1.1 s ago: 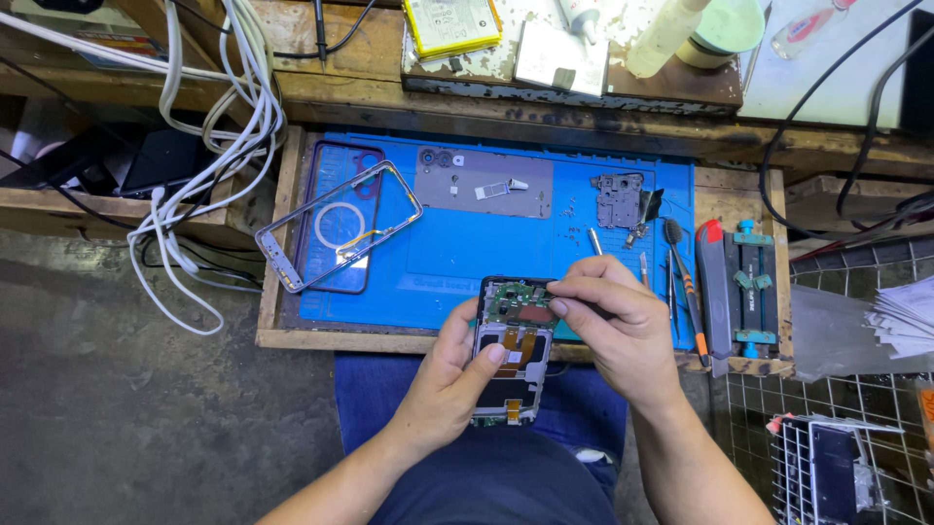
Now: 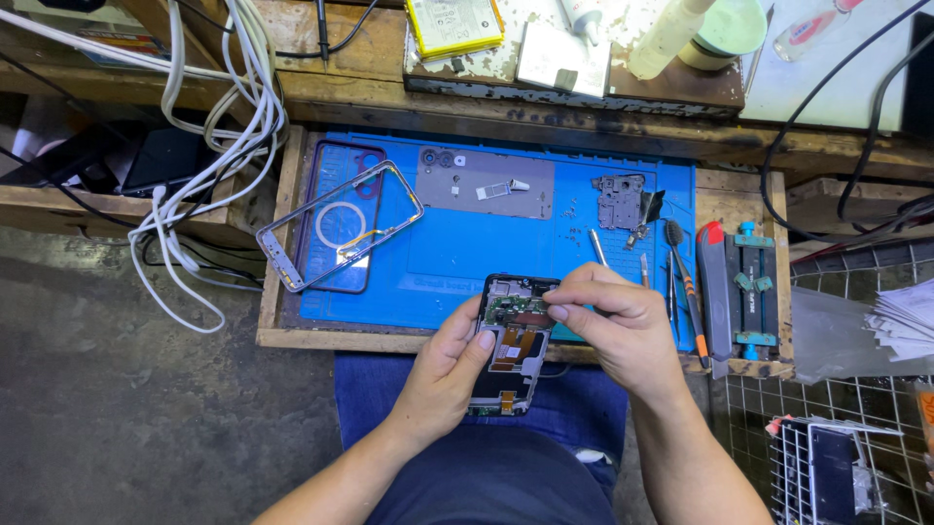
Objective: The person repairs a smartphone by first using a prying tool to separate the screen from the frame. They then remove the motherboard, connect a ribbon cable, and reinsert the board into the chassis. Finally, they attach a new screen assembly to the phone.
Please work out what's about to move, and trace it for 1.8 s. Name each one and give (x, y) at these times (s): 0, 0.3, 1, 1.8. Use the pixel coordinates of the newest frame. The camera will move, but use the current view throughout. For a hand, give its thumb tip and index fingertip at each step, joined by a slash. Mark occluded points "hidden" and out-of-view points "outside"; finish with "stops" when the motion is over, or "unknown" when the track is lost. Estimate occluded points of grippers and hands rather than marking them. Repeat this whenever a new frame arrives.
opened smartphone chassis: (509, 347) (509, 351) (504, 362) (500, 366)
green phone motherboard: (520, 311) (519, 309) (514, 318) (502, 323)
left hand: (492, 333)/(511, 293) (488, 330)/(510, 306) (477, 320)/(505, 316) (507, 323)/(507, 315)
right hand: (555, 313)/(547, 299) (549, 306)/(543, 290) (541, 314)/(538, 277) (533, 319)/(527, 302)

